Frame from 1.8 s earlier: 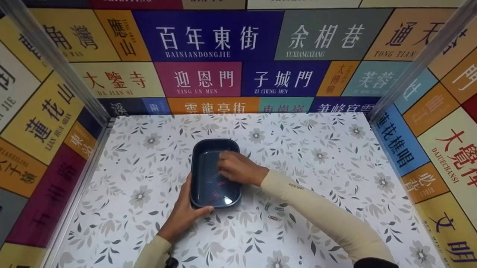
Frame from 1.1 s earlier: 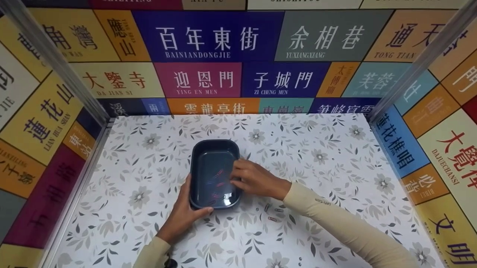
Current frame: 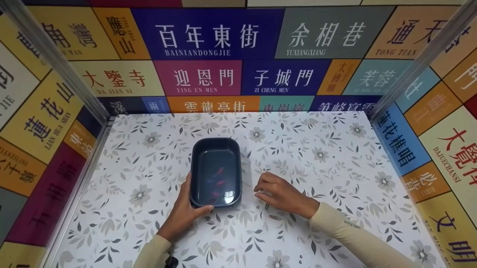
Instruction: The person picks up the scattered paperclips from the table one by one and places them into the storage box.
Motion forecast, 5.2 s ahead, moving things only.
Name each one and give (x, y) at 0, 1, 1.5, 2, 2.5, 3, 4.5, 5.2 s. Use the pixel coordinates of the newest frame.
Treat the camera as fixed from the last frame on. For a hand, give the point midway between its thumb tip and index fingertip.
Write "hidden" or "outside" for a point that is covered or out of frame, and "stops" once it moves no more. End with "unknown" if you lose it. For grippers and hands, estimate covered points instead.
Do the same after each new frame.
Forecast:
green paperclip: (267, 206) (267, 206) (267, 205) (267, 205) (267, 205) (266, 205) (263, 200) (249, 200)
right hand: (260, 191) (276, 198) (274, 200) (273, 200) (272, 200) (273, 201) (271, 196) (257, 196)

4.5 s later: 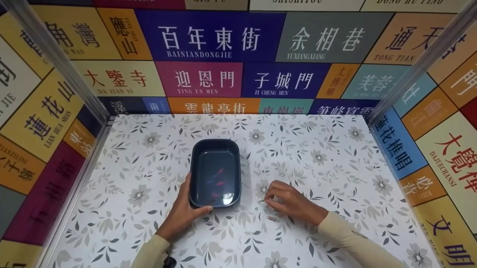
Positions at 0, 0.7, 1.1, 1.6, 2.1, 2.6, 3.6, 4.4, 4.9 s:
green paperclip: (262, 201) (248, 201) (239, 198) (230, 192) (223, 186) (221, 181) hidden hidden hidden
right hand: (270, 198) (256, 197) (248, 195) (238, 189) (232, 182) (229, 177) (223, 167) (222, 163) (225, 160)

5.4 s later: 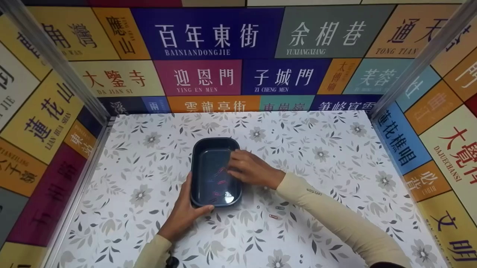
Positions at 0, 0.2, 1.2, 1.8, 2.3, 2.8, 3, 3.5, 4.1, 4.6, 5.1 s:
right hand: (233, 168) (237, 172) (260, 186) (272, 191) (281, 197) (283, 204) (285, 205) (286, 205) stops

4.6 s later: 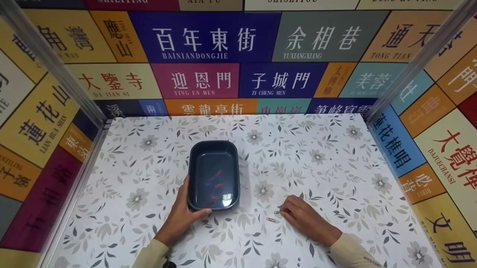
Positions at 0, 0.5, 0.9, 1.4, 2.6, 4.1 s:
teal paperclip: (277, 212) (277, 213) (277, 212) (273, 211) (257, 204) (235, 191)
right hand: (284, 208) (286, 209) (286, 208) (281, 208) (265, 200) (243, 187)

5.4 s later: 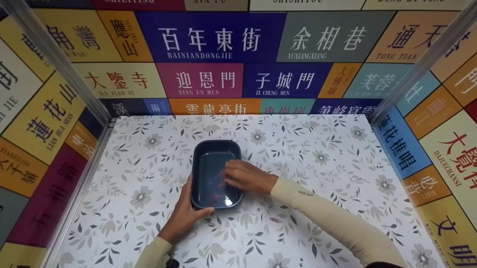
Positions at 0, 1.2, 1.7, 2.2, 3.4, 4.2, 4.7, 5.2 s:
right hand: (230, 176) (227, 172) (226, 174) (229, 177) (255, 193) (272, 203) (278, 207) (278, 215)

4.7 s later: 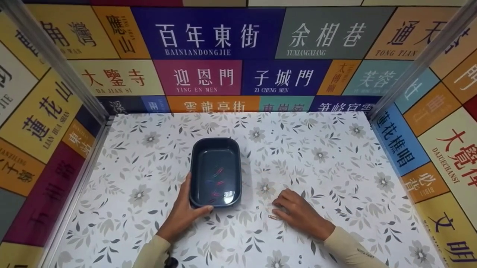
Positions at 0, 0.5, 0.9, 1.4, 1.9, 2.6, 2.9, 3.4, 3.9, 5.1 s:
red paperclip: (273, 217) (273, 217) (272, 218) (272, 218) (272, 216) (268, 207) (266, 207) (260, 198) (253, 192) (242, 185)
right hand: (277, 204) (277, 212) (279, 217) (278, 218) (279, 215) (275, 206) (272, 204) (268, 195) (261, 190) (250, 183)

